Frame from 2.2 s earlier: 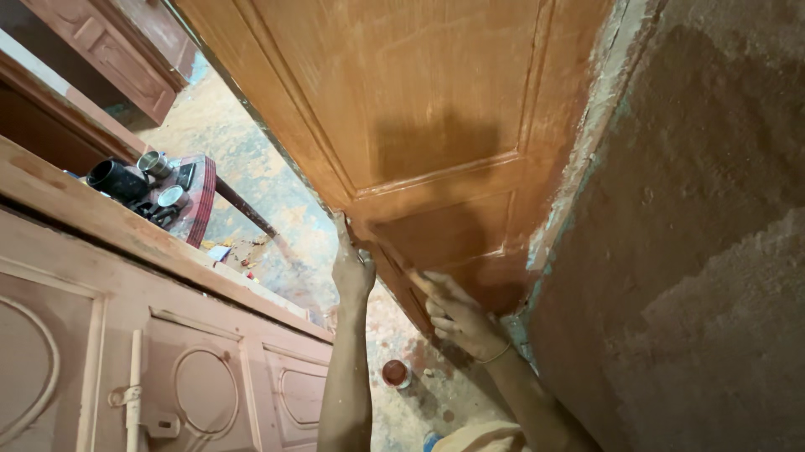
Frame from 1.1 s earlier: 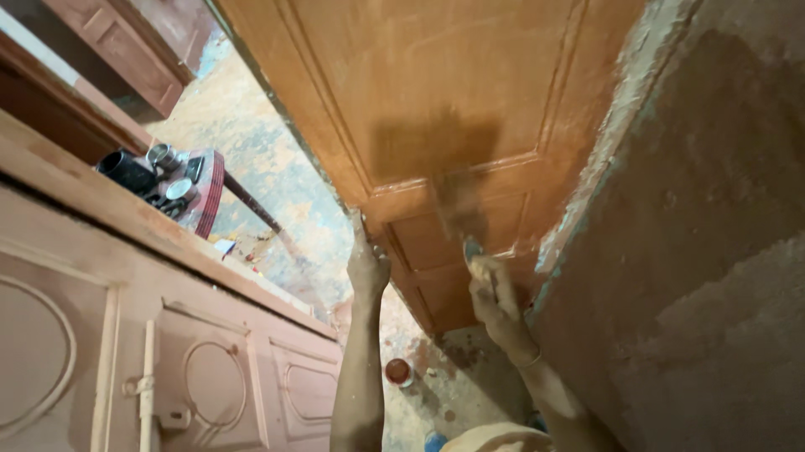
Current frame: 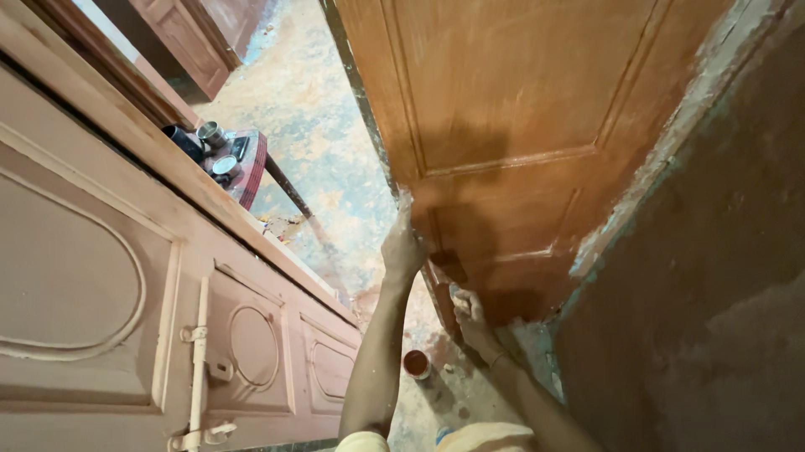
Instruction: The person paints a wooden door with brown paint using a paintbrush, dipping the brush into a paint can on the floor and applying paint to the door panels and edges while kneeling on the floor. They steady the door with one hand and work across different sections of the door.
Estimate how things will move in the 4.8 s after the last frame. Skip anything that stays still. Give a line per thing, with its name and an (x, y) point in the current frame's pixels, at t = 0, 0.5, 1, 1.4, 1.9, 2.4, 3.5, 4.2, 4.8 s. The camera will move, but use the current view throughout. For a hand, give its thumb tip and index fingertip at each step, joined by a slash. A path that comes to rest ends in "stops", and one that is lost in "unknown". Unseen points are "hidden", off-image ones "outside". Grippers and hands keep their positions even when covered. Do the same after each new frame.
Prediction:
wide paintbrush with wooden handle: (452, 279) (468, 251) (501, 213) (490, 271) (528, 248) (569, 204) (601, 219) (648, 209) (633, 238)
left hand: (412, 231)/(404, 188) (420, 244)/(415, 201) (424, 240)/(419, 195) (425, 239)/(419, 197) (439, 242)/(431, 198) (450, 234)/(440, 188) (495, 215)/(481, 173) (584, 222)/(571, 176) (579, 228)/(569, 183)
right hand: (449, 284)/(448, 274) (471, 286)/(473, 271) (499, 275)/(503, 253) (496, 298)/(494, 286) (527, 282)/(528, 271) (571, 258)/(575, 239) (606, 250)/(604, 241) (660, 236)/(645, 229) (630, 251)/(637, 240)

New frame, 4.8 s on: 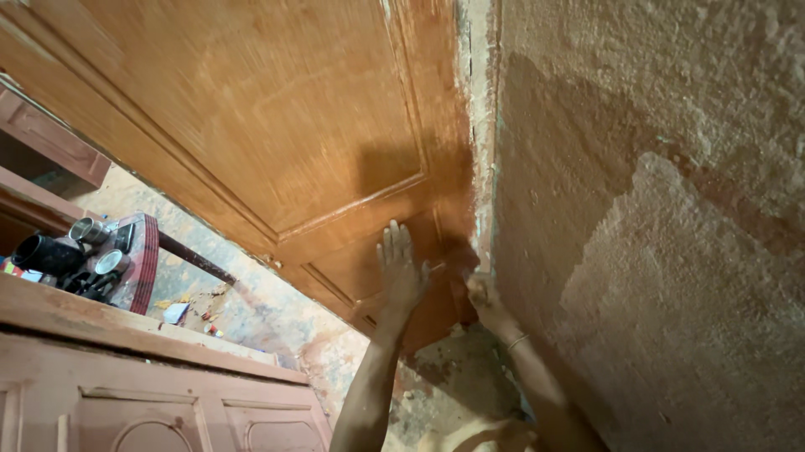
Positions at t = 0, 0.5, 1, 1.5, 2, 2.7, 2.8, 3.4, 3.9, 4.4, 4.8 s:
wide paintbrush with wooden handle: (465, 266) (419, 253) (359, 234) (373, 297) (354, 317) (323, 269) (291, 294) (359, 262) (295, 271) (325, 298) (289, 268)
left hand: (427, 264)/(402, 226) (378, 277)/(347, 245) (341, 296)/(305, 267) (382, 326)/(368, 322) (374, 340)/(383, 345) (327, 305)/(323, 284) (312, 326)/(295, 308) (355, 307)/(356, 282) (326, 325)/(305, 299) (340, 328)/(328, 312) (308, 323)/(291, 295)
right hand: (466, 280)/(470, 267) (426, 285)/(428, 267) (385, 290)/(383, 267) (381, 332)/(384, 317) (399, 262)/(391, 224) (407, 226)/(412, 221) (403, 227)/(410, 221) (404, 232)/(411, 226) (401, 235)/(408, 228) stops

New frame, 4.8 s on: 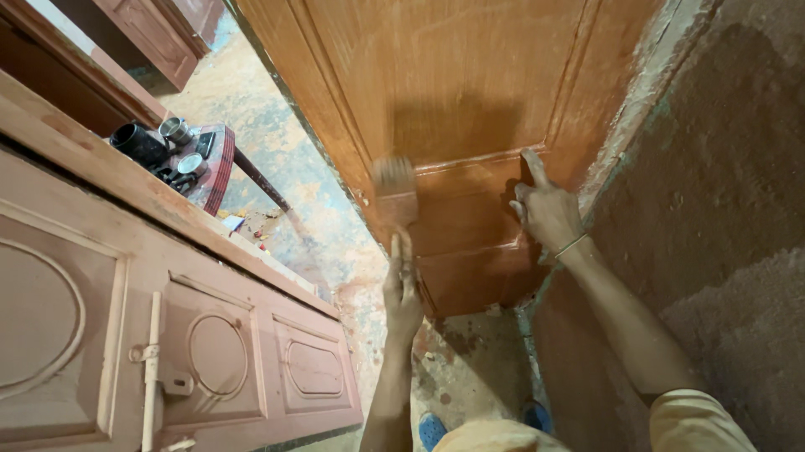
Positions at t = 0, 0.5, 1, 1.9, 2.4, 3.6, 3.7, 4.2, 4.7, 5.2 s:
wide paintbrush with wooden handle: (399, 211) (442, 228) (456, 244) (484, 256) (458, 201) (406, 239) (385, 212) (410, 291) (348, 168) (436, 259)
left hand: (407, 269)/(395, 238) (437, 271)/(432, 242) (460, 280)/(453, 250) (483, 280)/(481, 266) (454, 266)/(447, 230) (409, 281)/(393, 258) (394, 276)/(377, 248) (411, 313)/(407, 293) (358, 256)/(336, 215) (437, 295)/(425, 269)

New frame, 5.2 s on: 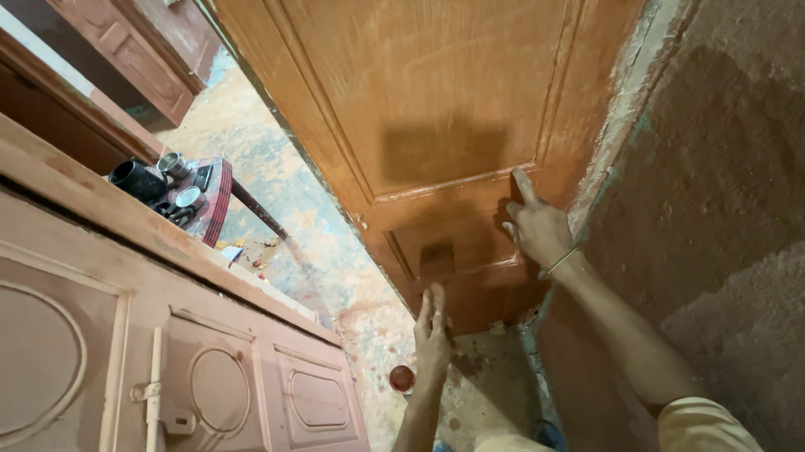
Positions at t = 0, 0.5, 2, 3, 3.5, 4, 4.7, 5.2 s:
wide paintbrush with wooden handle: (436, 272) (413, 177) (477, 158) (410, 187) (418, 265) (391, 246) (350, 209) (404, 266)
left hand: (439, 308)/(426, 283) (420, 244)/(407, 213) (460, 241)/(450, 196) (416, 259)/(399, 228) (416, 295)/(401, 277) (401, 296)/(381, 276) (366, 280)/(344, 253) (410, 307)/(399, 289)

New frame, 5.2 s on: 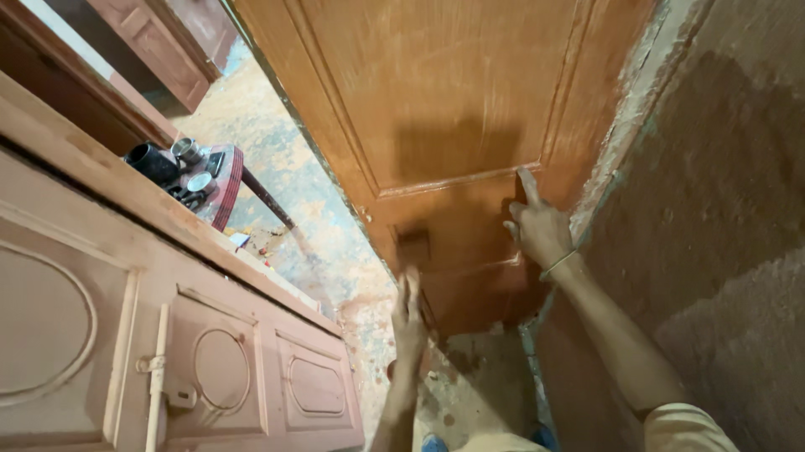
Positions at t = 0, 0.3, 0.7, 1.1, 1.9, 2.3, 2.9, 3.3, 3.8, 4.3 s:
wide paintbrush with wooden handle: (413, 256) (402, 176) (456, 286) (443, 180) (471, 158) (479, 209) (442, 183) (457, 288) (417, 203) (426, 240)
left hand: (416, 296)/(406, 279) (402, 255)/(387, 222) (451, 318)/(445, 290) (432, 260)/(427, 224) (455, 227)/(446, 188) (472, 259)/(469, 234) (451, 261)/(439, 225) (452, 310)/(449, 297) (418, 278)/(405, 245) (421, 286)/(416, 260)

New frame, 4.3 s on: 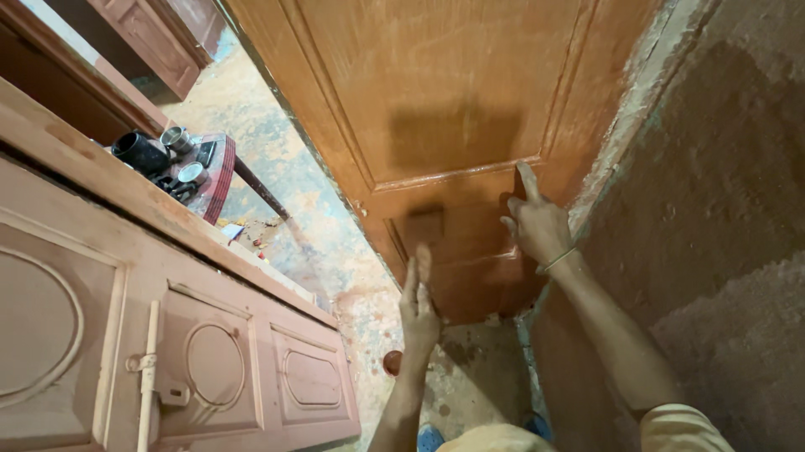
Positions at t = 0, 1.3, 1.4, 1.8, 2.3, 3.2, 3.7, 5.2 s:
wide paintbrush with wooden handle: (424, 236) (433, 252) (449, 287) (401, 209) (440, 239) (483, 217) (611, 219) (419, 375)
left hand: (419, 283)/(414, 256) (443, 304)/(427, 273) (447, 316)/(442, 298) (407, 282)/(393, 254) (449, 302)/(429, 277) (427, 218)/(403, 184) (429, 229)/(406, 197) (400, 420)/(372, 407)
right hand: (505, 221)/(514, 212) (500, 219)/(515, 217) (500, 219)/(514, 216) (492, 223)/(503, 213) (446, 270)/(435, 260) (480, 258)/(483, 230) (584, 253)/(599, 237) (432, 394)/(428, 375)

